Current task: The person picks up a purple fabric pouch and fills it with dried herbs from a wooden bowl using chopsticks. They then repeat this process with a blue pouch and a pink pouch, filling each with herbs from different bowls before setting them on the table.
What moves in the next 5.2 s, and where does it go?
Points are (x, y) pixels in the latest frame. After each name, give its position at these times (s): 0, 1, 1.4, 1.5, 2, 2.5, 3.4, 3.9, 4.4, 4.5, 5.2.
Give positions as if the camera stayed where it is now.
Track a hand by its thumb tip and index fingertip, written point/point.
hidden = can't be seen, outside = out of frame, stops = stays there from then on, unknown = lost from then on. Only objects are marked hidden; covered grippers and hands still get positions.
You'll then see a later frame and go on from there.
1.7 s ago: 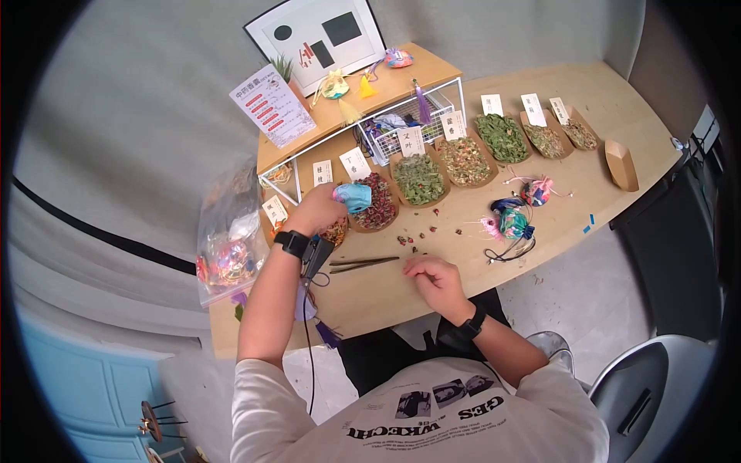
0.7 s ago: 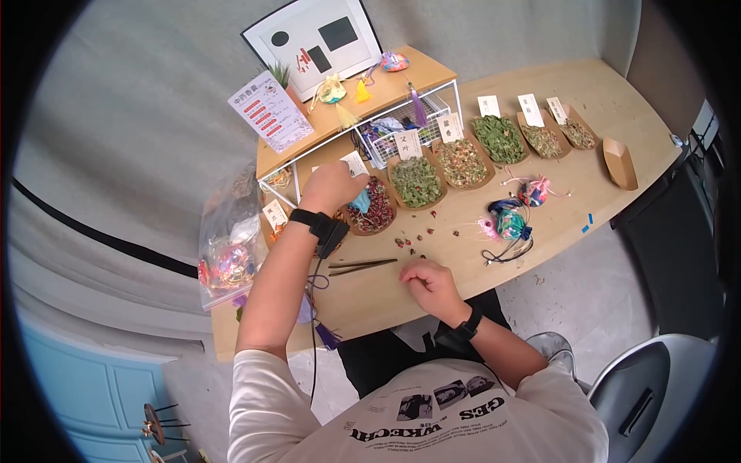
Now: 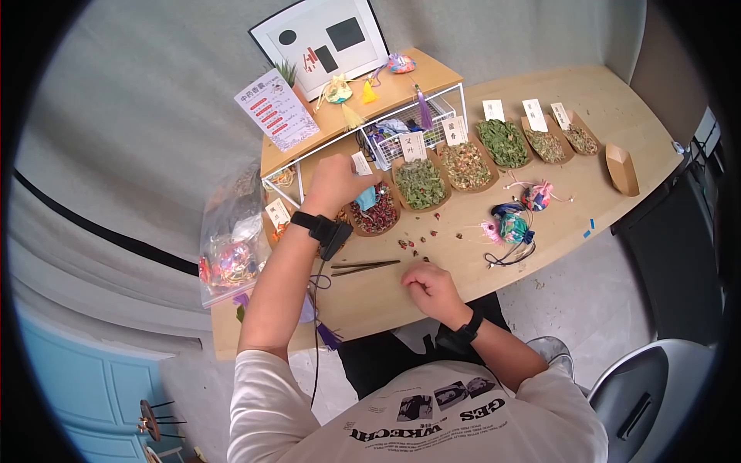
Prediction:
light blue fabric pouch with tassel: (366, 198) (355, 196) (358, 195) (357, 198) (357, 190) (353, 197) (352, 203) (349, 201) stops
dark wooden tweezers: (365, 266) (365, 266) (365, 266) (365, 266) (365, 266) (389, 286) (461, 258) (453, 262) (447, 263) (442, 259) (433, 241)
left hand: (373, 181)/(349, 177) (344, 181)/(340, 184) (350, 179)/(342, 184) (351, 180)/(342, 184) (340, 176)/(338, 180) (341, 186)/(336, 187) (339, 192)/(341, 194) (335, 202)/(336, 194) (331, 198)/(332, 193) (327, 198)/(329, 193) (332, 201)/(333, 195)
right hand: (413, 282)/(409, 283) (413, 283)/(408, 284) (413, 283)/(408, 284) (413, 283)/(408, 284) (393, 282)/(385, 266) (416, 286)/(419, 283) (453, 267)/(456, 258) (442, 270)/(445, 259) (434, 267)/(439, 260) (428, 262)/(433, 255) (419, 244)/(425, 237)

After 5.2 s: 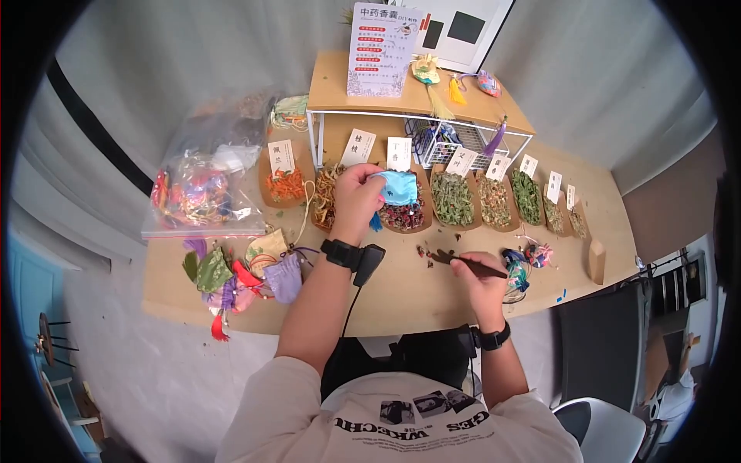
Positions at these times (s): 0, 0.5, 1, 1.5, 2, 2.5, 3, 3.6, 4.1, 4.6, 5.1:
dark wooden tweezers: (469, 265) (459, 276) (464, 249) (441, 252) (452, 237) (452, 261) (465, 243) (459, 262) (462, 258) (456, 262) (426, 249)
right hand: (456, 263)/(462, 258) (446, 277)/(453, 271) (448, 248)/(455, 242) (428, 253)/(435, 247) (439, 238)/(447, 232) (438, 260)/(444, 256) (449, 242)/(455, 238) (450, 262)/(455, 257) (450, 257)/(456, 249) (442, 264)/(447, 257) (415, 249)/(423, 243)

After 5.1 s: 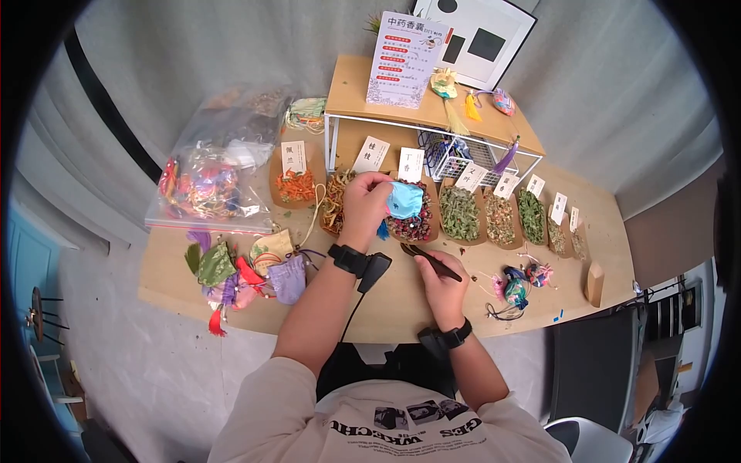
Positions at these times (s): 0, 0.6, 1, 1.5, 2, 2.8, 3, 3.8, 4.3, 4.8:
dark wooden tweezers: (432, 262) (434, 269) (477, 261) (472, 282) (473, 256) (476, 264) (475, 261) (467, 250) (487, 268) (486, 266)
right hand: (420, 260)/(429, 255) (422, 266)/(428, 260) (461, 258)/(468, 253) (460, 281)/(467, 276) (458, 255)/(467, 249) (466, 259)/(471, 257) (466, 256)/(472, 255) (454, 247)/(463, 242) (480, 262)/(485, 262) (476, 258)/(481, 257)

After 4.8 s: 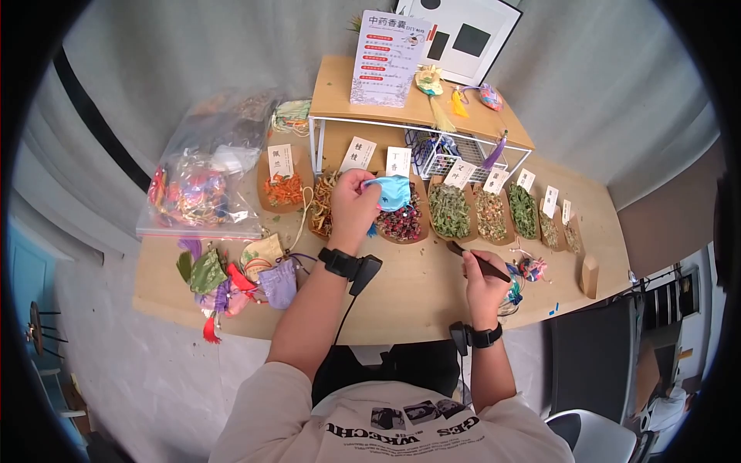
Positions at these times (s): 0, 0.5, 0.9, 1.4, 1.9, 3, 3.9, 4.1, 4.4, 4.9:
dark wooden tweezers: (478, 263) (498, 258) (497, 284) (489, 255) (493, 269) (458, 242) (527, 295) (520, 298) (516, 294) (515, 292)
right hand: (468, 255)/(472, 254) (483, 253)/(489, 249) (487, 280)/(491, 277) (470, 249)/(476, 245) (477, 265)/(482, 260) (445, 239)/(452, 235) (517, 289)/(520, 288) (512, 292)/(516, 291) (507, 288)/(511, 288) (507, 285)/(511, 285)

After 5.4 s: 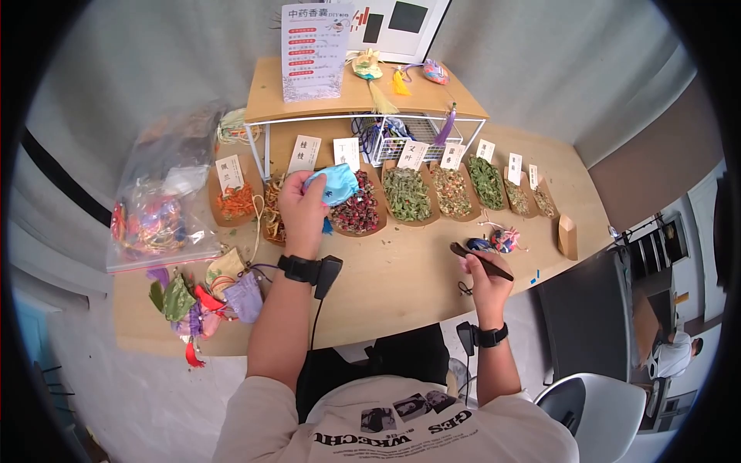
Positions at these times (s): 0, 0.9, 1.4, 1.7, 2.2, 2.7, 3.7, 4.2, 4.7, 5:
light blue fabric pouch with tassel: (337, 184) (342, 181) (351, 182) (352, 195) (373, 265) (366, 302) (356, 320) (346, 307) stops
dark wooden tweezers: (482, 262) (431, 242) (423, 274) (413, 261) (403, 258) stops
left hand: (322, 176)/(321, 179) (319, 171)/(320, 177) (342, 183)/(333, 186) (348, 201)/(352, 183) (356, 272)/(358, 251) (357, 306)/(361, 282) (352, 316)/(354, 305) (342, 317)/(340, 299) stops
right hand: (469, 256)/(473, 253) (419, 241)/(423, 235) (427, 276)/(422, 271) (435, 270)/(436, 254) (400, 297)/(401, 278) (393, 303)/(391, 293) (381, 318)/(378, 310) (382, 236)/(378, 230) (371, 305)/(365, 300) (367, 310)/(363, 302)

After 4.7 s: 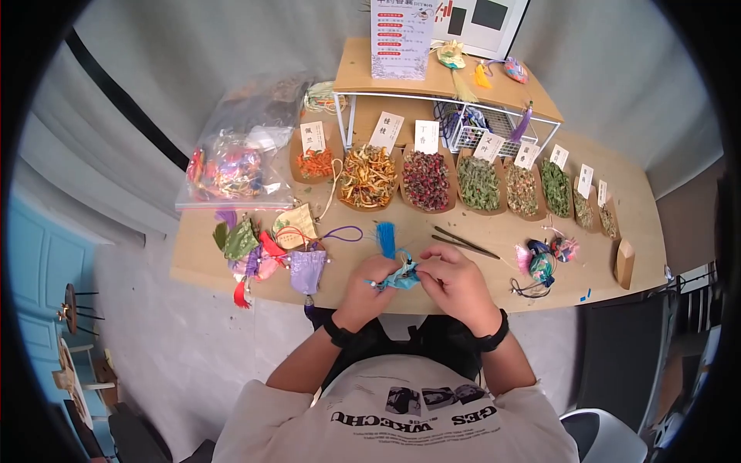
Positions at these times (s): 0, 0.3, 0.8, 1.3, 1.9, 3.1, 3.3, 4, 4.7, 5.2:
light blue fabric pouch with tassel: (401, 275) (399, 276) (398, 276) (401, 274) (400, 274) (403, 272) (405, 271) (395, 275) (375, 271) (316, 266)
left hand: (398, 281)/(400, 269) (396, 281)/(398, 270) (397, 280)/(400, 270) (393, 280)/(397, 269) (393, 278)/(396, 268) (394, 280)/(399, 269) (394, 278)/(398, 268) (396, 279)/(399, 269) (371, 275)/(372, 272) (321, 276)/(294, 254)
right hand: (424, 276)/(420, 270) (420, 281)/(418, 272) (418, 282)/(419, 273) (421, 281)/(425, 272) (417, 287)/(418, 275) (424, 272)/(429, 265) (442, 256)/(445, 251) (410, 279)/(409, 271) (443, 202)/(441, 189) (446, 266)/(440, 264)

